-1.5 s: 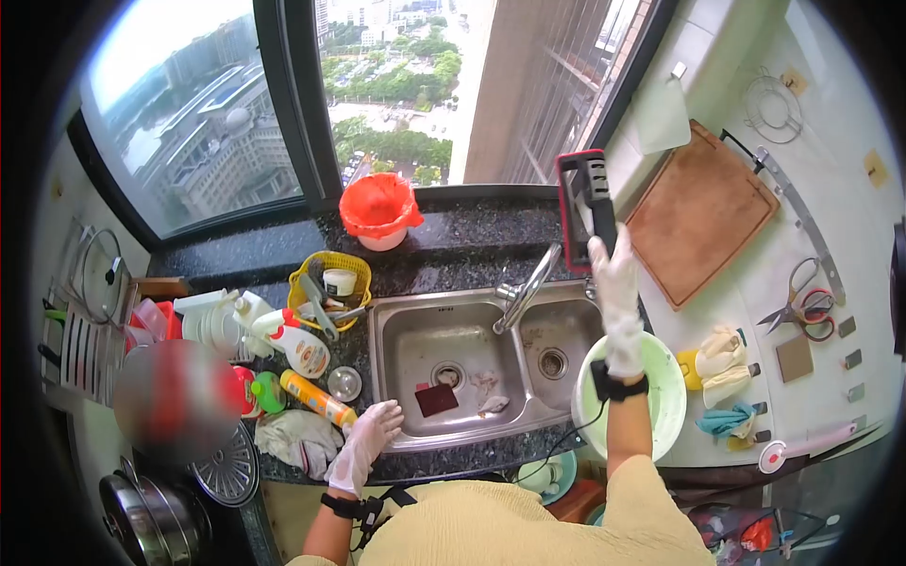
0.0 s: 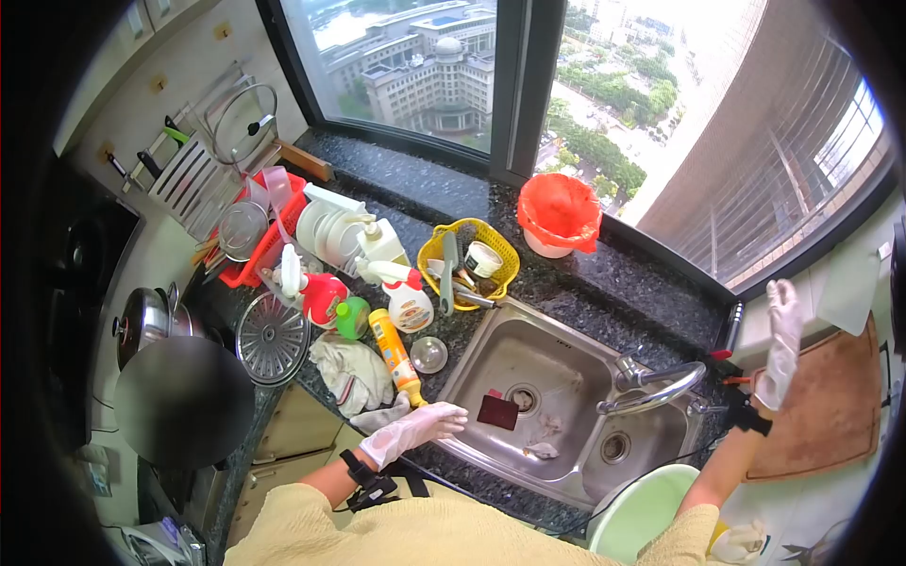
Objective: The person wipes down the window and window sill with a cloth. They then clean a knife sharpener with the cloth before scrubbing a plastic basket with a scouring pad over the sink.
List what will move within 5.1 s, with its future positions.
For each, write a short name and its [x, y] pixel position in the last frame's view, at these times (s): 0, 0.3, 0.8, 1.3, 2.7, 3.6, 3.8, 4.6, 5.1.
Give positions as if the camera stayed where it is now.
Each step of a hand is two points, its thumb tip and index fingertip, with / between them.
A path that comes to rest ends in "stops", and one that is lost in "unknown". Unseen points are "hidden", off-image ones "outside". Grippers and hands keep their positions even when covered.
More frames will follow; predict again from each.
yellow plastic basket: [469, 263] [469, 263] [469, 263] [469, 263] [469, 263] [469, 263] [469, 263] [469, 263] [486, 291]
grey long-handled brush: [447, 273] [447, 273] [447, 273] [447, 273] [435, 339] [424, 341] stops
metal scraper: [470, 296] [470, 296] [470, 296] [470, 296] [470, 296] [484, 325] [483, 326] [467, 327] [473, 329]
left hand: [454, 408]/[464, 414] [430, 405]/[453, 415] [389, 396]/[402, 401] [398, 398]/[411, 404] [415, 382]/[428, 381] [407, 374]/[401, 360] [408, 370]/[397, 354] [437, 365]/[436, 360] [466, 319]/[462, 321]
right hand: [772, 283]/[777, 282] [703, 297]/[695, 273] [474, 313]/[470, 318] [485, 320]/[481, 325] [492, 357]/[513, 349] [520, 342]/[517, 341] [515, 348]/[515, 342] [487, 343]/[492, 335] [488, 351]/[495, 337]

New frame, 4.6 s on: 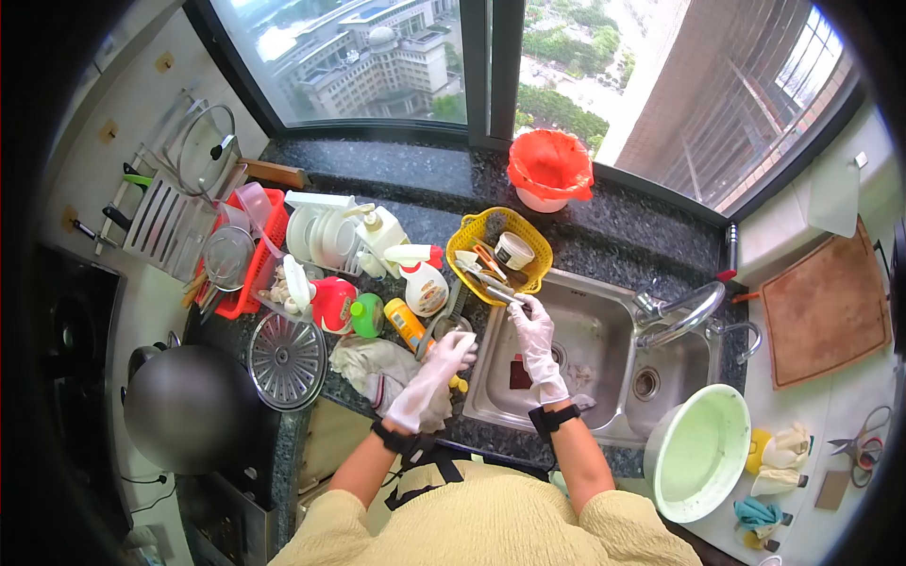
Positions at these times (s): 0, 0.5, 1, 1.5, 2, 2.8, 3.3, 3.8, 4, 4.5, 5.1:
yellow plastic basket: [498, 256] [501, 255] [538, 306] [545, 343] [545, 347] [530, 356] [530, 340] [544, 335] [546, 335] [548, 334] [545, 314]
small white jar: [514, 252] [514, 252] [556, 306] [558, 347] [599, 285] [494, 252] [446, 234] stops
bunch of small cleaning tools: [481, 260] [481, 260] [481, 260] [481, 260] [481, 260] [481, 260] [481, 260] [522, 335] [524, 333] [531, 325] [525, 302]
metal scraper: [500, 291] [505, 293] [533, 363] stops
left hand: [471, 340]/[465, 336] [482, 289]/[478, 292] [498, 338]/[494, 337] [499, 363]/[493, 364] [500, 370]/[495, 371] [501, 382]/[493, 383] [503, 374]/[498, 375] [513, 371]/[505, 374] [519, 370]/[509, 373] [519, 368]/[516, 370] [522, 347]/[522, 342]
right hand: [514, 306]/[516, 297] [516, 314]/[518, 299] [553, 323]/[570, 306] [554, 371]/[567, 328] [586, 298]/[619, 262] [490, 273]/[495, 224] [533, 319]/[548, 318] [517, 355]/[551, 325] [518, 352]/[552, 327] [528, 345]/[548, 330] [526, 317]/[539, 288]

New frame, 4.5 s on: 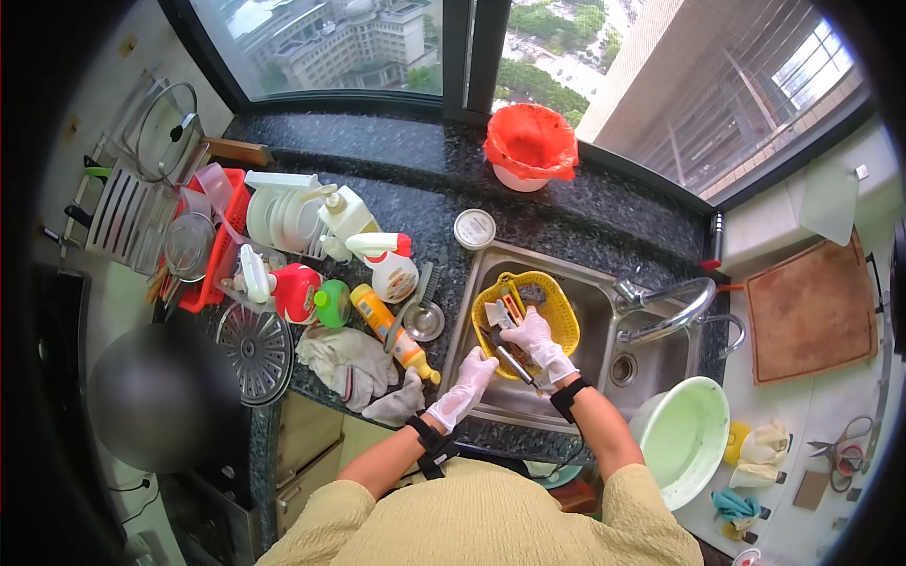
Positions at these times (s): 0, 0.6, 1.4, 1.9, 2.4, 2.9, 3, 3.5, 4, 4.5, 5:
yellow plastic basket: [525, 324] [525, 305] [516, 303] [509, 304] [515, 308] [520, 315] [517, 316] [520, 336] [521, 334] [533, 314] [527, 300]
bunch of small cleaning tools: [507, 311] [490, 284] [443, 213] [457, 210] [467, 215] stops
metal scraper: [511, 361] [511, 361] [511, 361] [511, 361] [511, 361] [504, 336] [512, 334] [453, 252] stops
left hand: [494, 358]/[491, 359] [498, 337]/[497, 331] [494, 336]/[494, 334] [492, 336]/[492, 334] [492, 341]/[489, 339] [491, 352]/[486, 352] [490, 352]/[485, 352] [495, 364]/[493, 363] [490, 363]/[491, 360] [498, 341]/[501, 340] [493, 335]/[493, 335]
right hand: [504, 334]/[525, 317] [502, 306]/[517, 275] [459, 242]/[464, 217] [475, 229]/[474, 209] [496, 225]/[498, 201] [509, 352]/[511, 341] [518, 352]/[520, 342] [470, 267]/[470, 256] [539, 285]/[546, 269] [544, 376]/[544, 371] [493, 348]/[493, 332]

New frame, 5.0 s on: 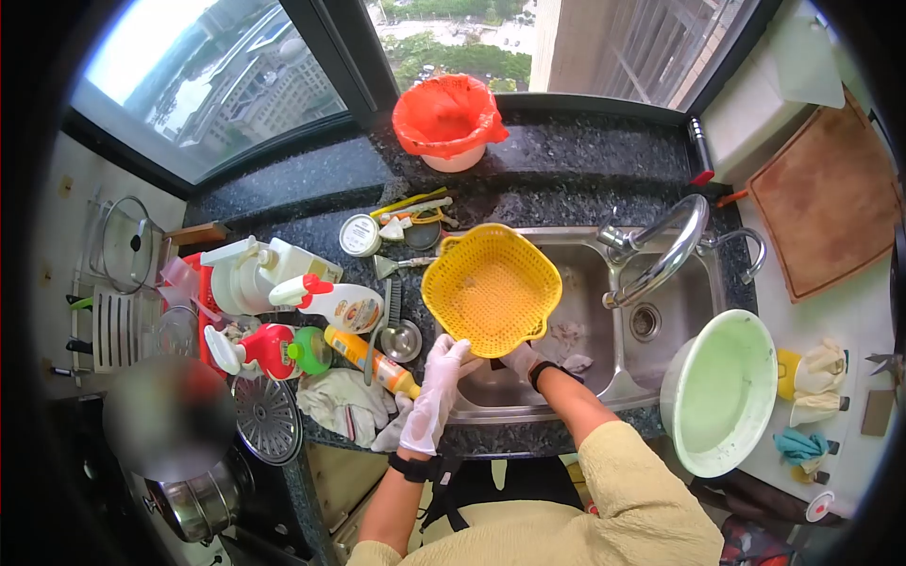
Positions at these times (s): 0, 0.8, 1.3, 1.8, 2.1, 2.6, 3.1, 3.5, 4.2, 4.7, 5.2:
yellow plastic basket: [491, 289] [505, 313] [524, 317] [515, 313] [511, 307] [515, 319] [513, 308] [506, 299] [507, 303] [494, 310] [504, 303]
dark red scouring pad: [498, 362] [579, 342] [521, 349] [541, 338] [509, 355] [548, 358] [531, 349] [523, 349] [507, 349] [523, 343] [541, 336]
left hand: [464, 338]/[466, 338] [493, 365]/[490, 355] [510, 370]/[508, 361] [497, 357]/[496, 345] [491, 350]/[490, 338] [497, 330]/[469, 323] [493, 362]/[472, 355] [494, 340]/[464, 330] [481, 347]/[470, 323] [497, 344]/[489, 341] [495, 355]/[495, 341]
right hand: [493, 342]/[488, 325] [590, 344]/[582, 326] [530, 372]/[522, 358] [547, 351]/[540, 341] [523, 372]/[514, 362] [545, 365]/[541, 357] [530, 331]/[525, 328] [503, 370]/[501, 371] [520, 361]/[519, 356] [510, 381]/[510, 375] [552, 347]/[546, 328]

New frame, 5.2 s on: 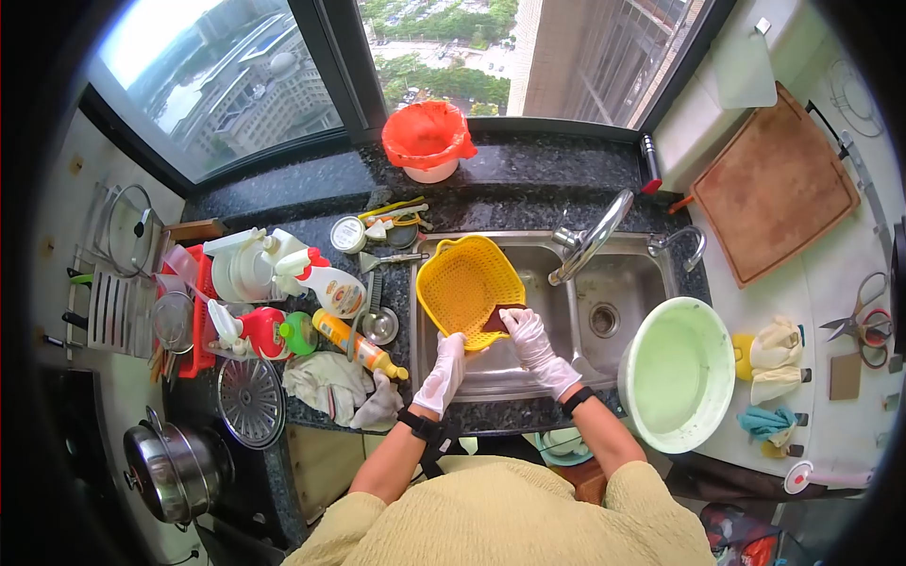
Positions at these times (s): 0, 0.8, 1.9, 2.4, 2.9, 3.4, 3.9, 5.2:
yellow plastic basket: [470, 291] [470, 299] [482, 298] [478, 287] [504, 302] [507, 305] [502, 305] [492, 311]
dark red scouring pad: [501, 318] [505, 328] [502, 317] [470, 328] [471, 298] [486, 286] [484, 287] [505, 323]
left hand: [462, 336]/[463, 326] [457, 330]/[450, 324] [457, 328]/[446, 308] [458, 318]/[457, 314] [475, 335]/[448, 309] [481, 343]/[460, 317] [473, 344]/[459, 315] [462, 350]/[461, 328]
right hand: [511, 327]/[504, 310] [506, 341]/[503, 335] [516, 338]/[507, 322] [472, 336]/[470, 335] [463, 304]/[462, 293] [484, 284]/[486, 273] [486, 293]/[485, 276] [506, 300]/[502, 311]

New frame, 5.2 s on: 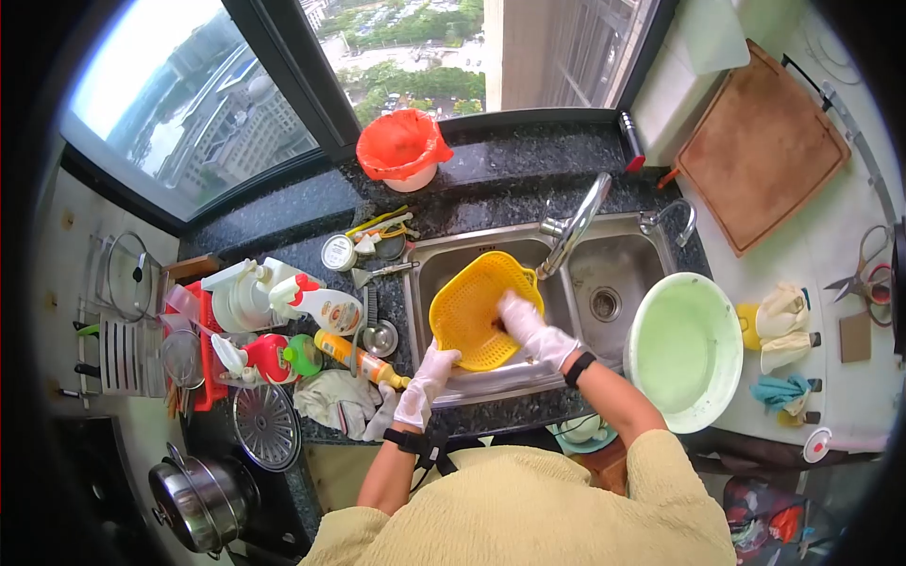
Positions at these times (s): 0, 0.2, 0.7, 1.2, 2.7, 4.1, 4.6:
yellow plastic basket: [486, 311] [484, 304] [472, 299] [490, 301] [458, 293] [475, 286] [475, 286]
dark red scouring pad: [501, 321] [476, 330] [462, 335] [469, 329] [472, 318] [491, 324] hidden
left hand: [460, 353]/[458, 331] [463, 349]/[463, 327] [464, 355]/[459, 330] [472, 350]/[467, 325] [439, 327]/[445, 323] [445, 298]/[456, 285] unknown
right hand: [499, 298]/[497, 310] [472, 315]/[477, 321] [463, 344]/[462, 337] [469, 342]/[467, 335] [474, 345]/[466, 338] [487, 334]/[483, 331] unknown

